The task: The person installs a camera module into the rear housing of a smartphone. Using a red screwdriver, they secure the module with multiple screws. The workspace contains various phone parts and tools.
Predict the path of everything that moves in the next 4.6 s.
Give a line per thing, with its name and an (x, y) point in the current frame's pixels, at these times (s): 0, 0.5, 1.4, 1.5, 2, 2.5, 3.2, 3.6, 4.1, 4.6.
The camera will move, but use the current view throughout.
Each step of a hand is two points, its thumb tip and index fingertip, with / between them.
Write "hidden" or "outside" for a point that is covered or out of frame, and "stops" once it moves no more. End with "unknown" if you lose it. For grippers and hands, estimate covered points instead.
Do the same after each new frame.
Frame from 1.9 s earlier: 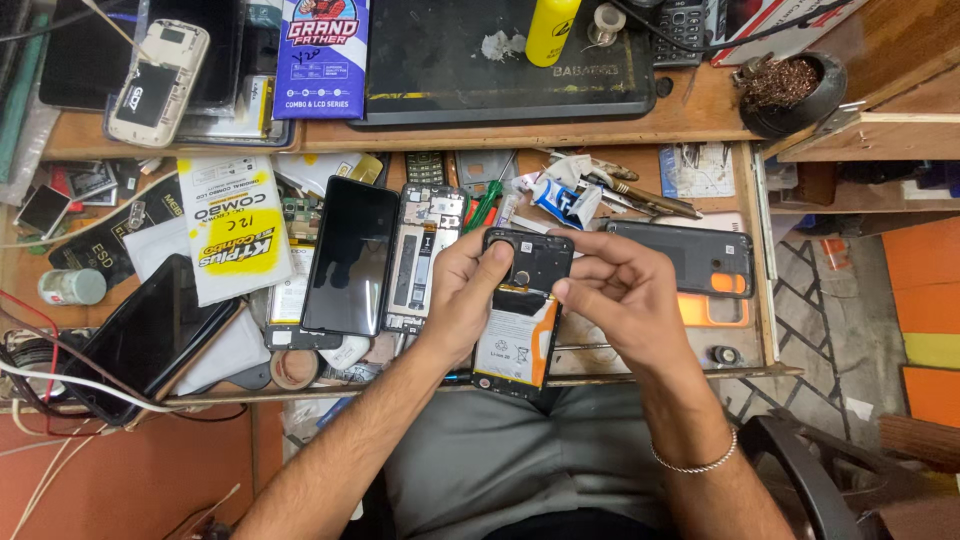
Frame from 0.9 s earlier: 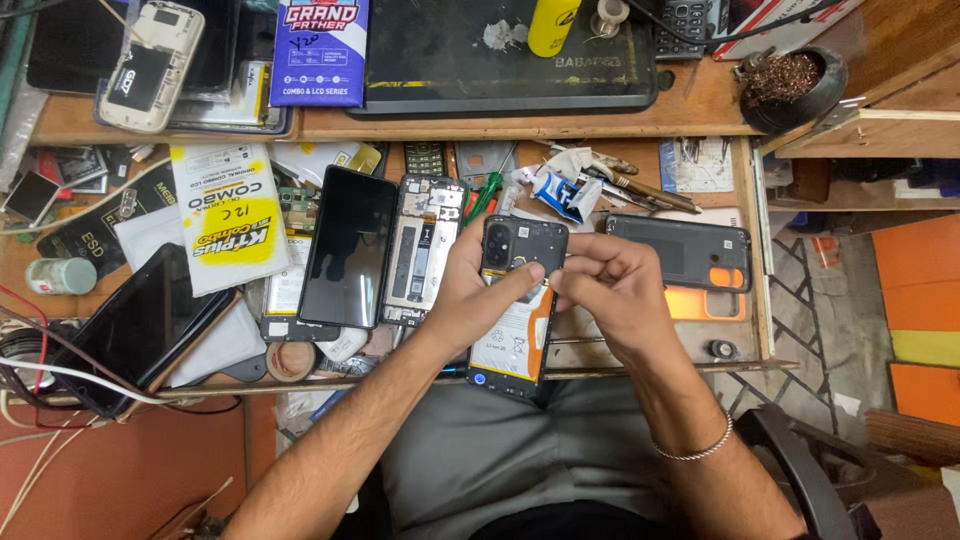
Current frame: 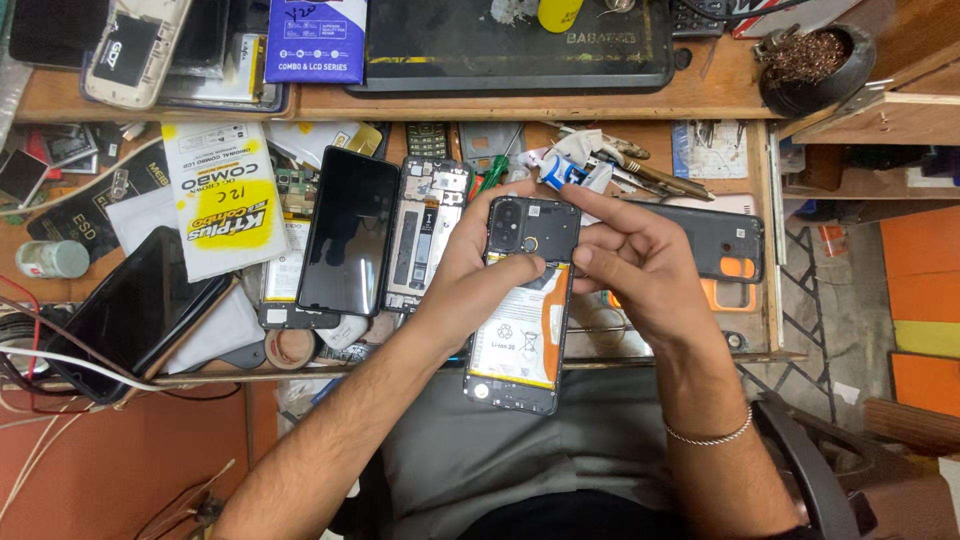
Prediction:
opened smartphone with exposed battery: (522, 306) (519, 308) (521, 312) (520, 312) (521, 279) (519, 272) (520, 256) (516, 242) (505, 238) (496, 239)
black camera module cover: (534, 229) (536, 228) (539, 237) (538, 238) (515, 215) (510, 212) (505, 200) (490, 188) (481, 187) (470, 164)
left hand: (536, 264)/(532, 190) (533, 263)/(534, 181) (546, 277)/(549, 195) (545, 274)/(544, 200) (532, 247)/(515, 187) (529, 238)/(506, 183) (520, 224)/(495, 168) (513, 214)/(468, 163) (504, 210)/(462, 167) (507, 199)/(462, 124)
right hand: (580, 252)/(570, 193) (586, 252)/(576, 189) (583, 260)/(577, 197) (581, 258)/(578, 196) (569, 249)/(566, 230) (560, 245)/(552, 222) (533, 207)/(534, 209) (528, 199)/(532, 182) (512, 184)/(513, 192) (537, 166)/(527, 169)

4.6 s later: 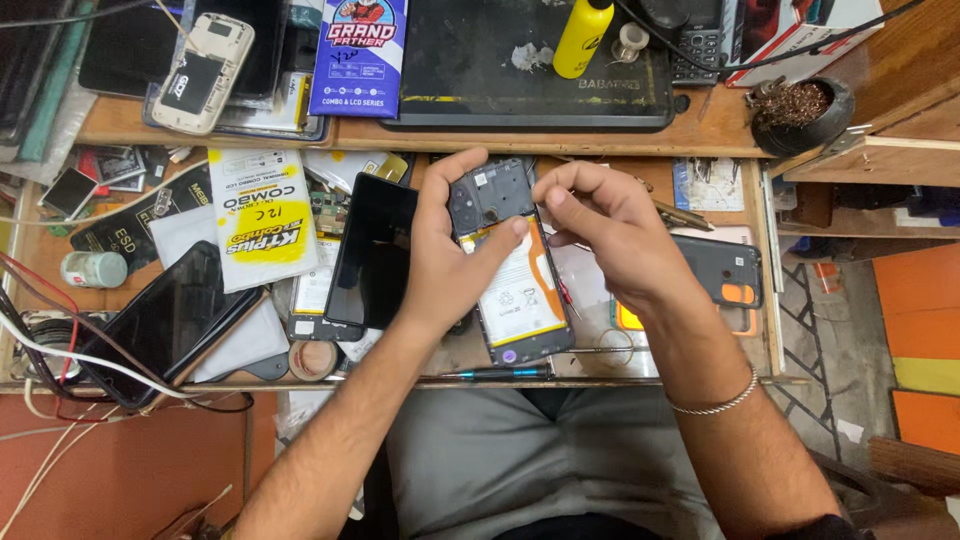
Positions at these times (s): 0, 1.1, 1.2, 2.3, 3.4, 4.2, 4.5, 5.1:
opened smartphone with exposed battery: (511, 262) (516, 273) (517, 275) (517, 280) (520, 296) (481, 312) (479, 313) (526, 287)
black camera module cover: (490, 195) (508, 200) (507, 200) (506, 203) (510, 210) (500, 211) (499, 212) (521, 206)
left hand: (522, 226)/(484, 161) (534, 237)/(504, 168) (533, 236)/(504, 168) (537, 241)/(503, 176) (534, 254)/(510, 178) (472, 232)/(519, 191) (467, 234)/(518, 199) (546, 252)/(519, 170)
right hand: (549, 198)/(540, 201) (569, 228)/(569, 160) (572, 227)/(569, 159) (573, 237)/(580, 166) (582, 250)/(598, 174) (530, 253)/(558, 176) (527, 253)/(554, 179) (587, 252)/(601, 180)

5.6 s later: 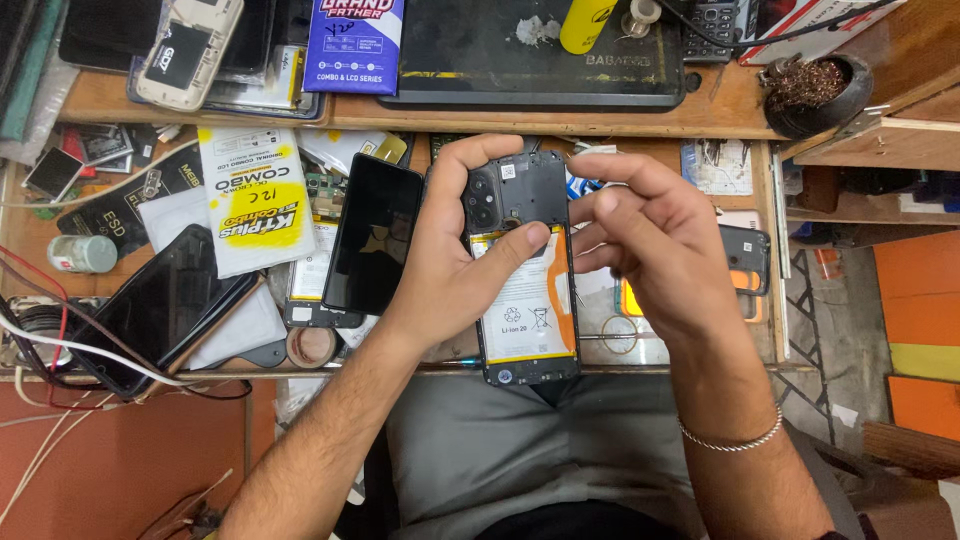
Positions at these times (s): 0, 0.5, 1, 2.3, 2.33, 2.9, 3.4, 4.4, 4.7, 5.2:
black camera module cover: (516, 189) (511, 192) (520, 205) (530, 193) (534, 192) (541, 198) (547, 217) (522, 175) (520, 174) (505, 176)
left hand: (542, 232)/(516, 150) (534, 230)/(518, 150) (544, 245)/(538, 160) (503, 197)/(525, 203) (503, 199)/(525, 203) (512, 202)/(528, 208) (530, 215)/(517, 237) (514, 202)/(520, 184) (522, 203)/(523, 172) (469, 166)/(508, 124)
right hand: (602, 202)/(580, 165) (562, 207)/(560, 143) (564, 214)/(554, 169) (555, 190)/(537, 163) (553, 191)/(534, 166) (555, 195)/(542, 171) (530, 181)/(534, 191) (550, 196)/(537, 170) (554, 200)/(557, 142) (609, 179)/(610, 156)

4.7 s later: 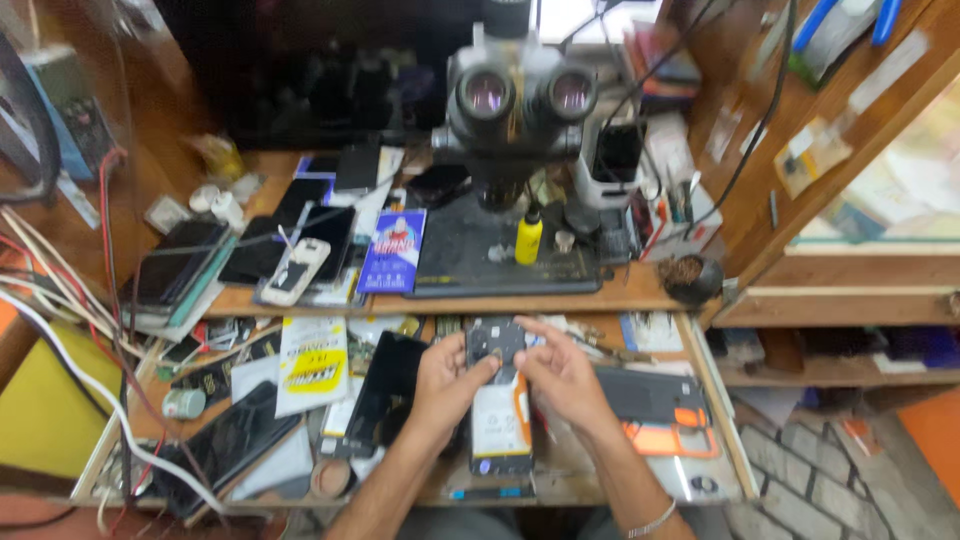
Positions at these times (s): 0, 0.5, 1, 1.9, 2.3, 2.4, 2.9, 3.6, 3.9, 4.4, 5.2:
opened smartphone with exposed battery: (499, 399) (490, 400) (498, 427) (521, 442) (521, 444) (519, 443) (518, 440) (518, 442) (511, 435) (511, 434) (519, 440)
black camera module cover: (495, 343) (484, 344) (490, 372) (512, 387) (518, 391) (516, 391) (513, 387) (513, 390) (504, 382) stops
red precision screwdriver: (540, 420) (540, 420) (544, 389) (649, 365) (580, 356) (571, 353) (568, 354) (552, 357) (567, 370) (562, 370) (559, 367)
left hand: (496, 360)/(496, 342) (460, 337)/(484, 314) (472, 357)/(493, 352) (502, 362)/(514, 372) (509, 364)/(527, 370) (509, 366)/(526, 370) (513, 368)/(521, 370) (504, 364)/(522, 375) (475, 351)/(514, 364) (475, 350)/(513, 363) (480, 355)/(518, 367)
right hand: (519, 359)/(519, 324) (549, 342)/(549, 329) (558, 406)/(553, 377) (637, 364)/(666, 333) (577, 358)/(601, 326) (567, 355)/(591, 324) (560, 357)/(587, 329) (548, 368)/(556, 339) (557, 376)/(568, 346) (551, 376)/(561, 347) (539, 377)/(547, 364)

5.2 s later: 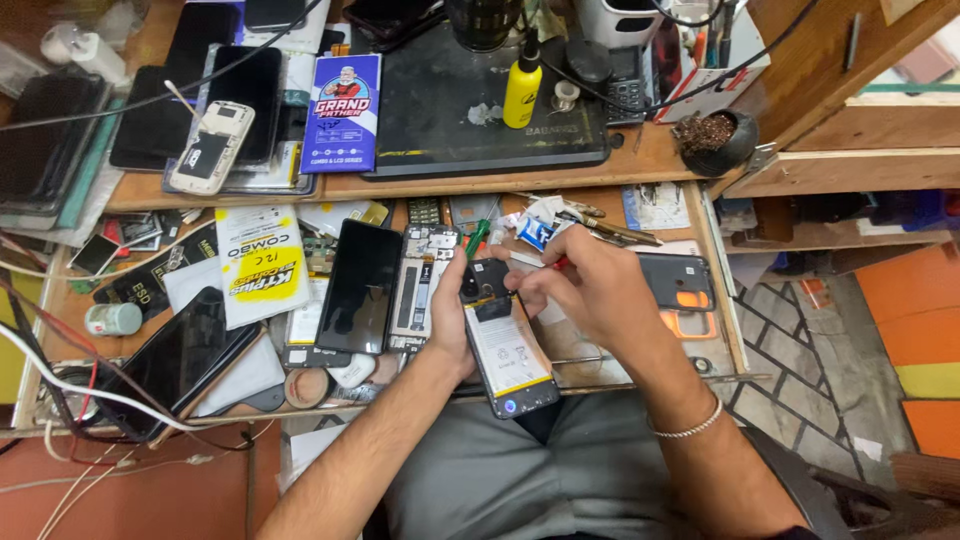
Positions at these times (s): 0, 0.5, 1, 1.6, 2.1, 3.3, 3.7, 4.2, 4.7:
opened smartphone with exposed battery: (506, 341) (506, 343) (505, 343) (505, 346) (504, 346) (486, 345) (489, 344) (495, 338) (497, 338)
red precision screwdriver: (559, 266) (558, 263) (554, 263) (556, 268) (553, 271) (661, 265) (663, 308) (632, 290) hidden
left hand: (457, 247)/(503, 259) (458, 250)/(500, 262) (474, 267)/(512, 249) (473, 271)/(504, 263) (475, 272)/(520, 253) (468, 260)/(518, 245) (470, 261)/(523, 248) (447, 246)/(518, 247) (439, 242)/(522, 247)
right hand: (532, 275)/(543, 260) (532, 272)/(544, 256) (537, 277)/(540, 257) (532, 278)/(550, 258) (534, 280)/(535, 263) (661, 258)/(677, 255) (645, 303)/(653, 297) (627, 297)/(621, 283) (606, 287)/(614, 287)

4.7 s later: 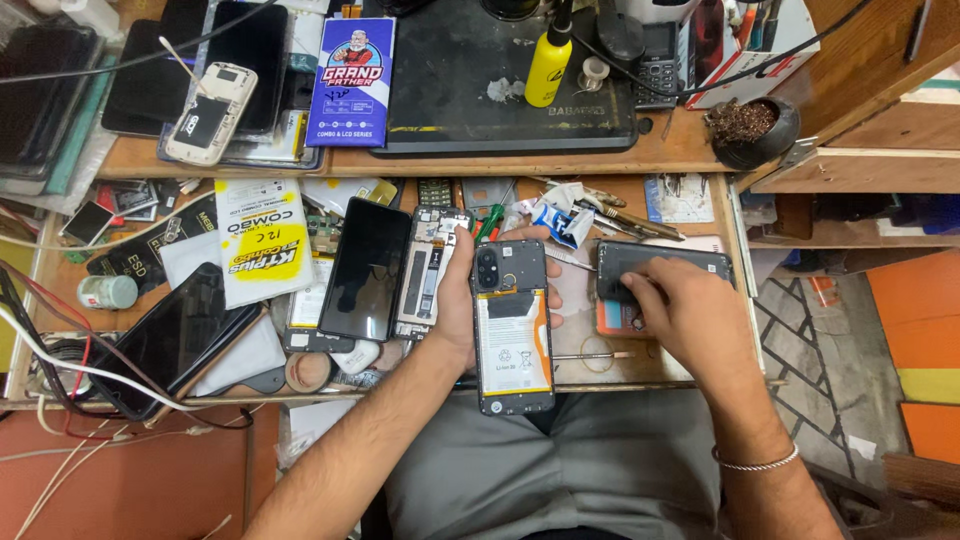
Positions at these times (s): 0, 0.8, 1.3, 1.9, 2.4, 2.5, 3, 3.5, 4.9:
opened smartphone with exposed battery: (513, 327) (518, 331) (516, 338) (517, 345) (521, 350) (527, 350) (526, 362) (533, 366) (510, 321)
black camera module cover: (510, 266) (514, 270) (517, 272) (525, 283) (526, 288) (530, 288) (526, 277) (531, 283) (493, 257)
red precision screwdriver: hidden hidden (620, 270) (616, 305) (618, 306) (621, 304) (626, 303) (629, 305) (676, 264)
left hand: (456, 223)/(544, 232) (471, 225)/(541, 239) (475, 226)/(550, 238) (484, 235)/(551, 252) (490, 241)/(554, 260) (491, 240)/(553, 259) (479, 225)/(548, 246) (480, 230)/(551, 254) (446, 219)/(521, 218)
right hand: (630, 279)/(638, 279) (545, 294)/(555, 285) (570, 258)/(571, 242) (565, 311)/(551, 253) (562, 309)/(561, 261) (563, 308)/(561, 260) (575, 295)/(552, 246) (567, 305)/(545, 248) (677, 280)/(679, 233)

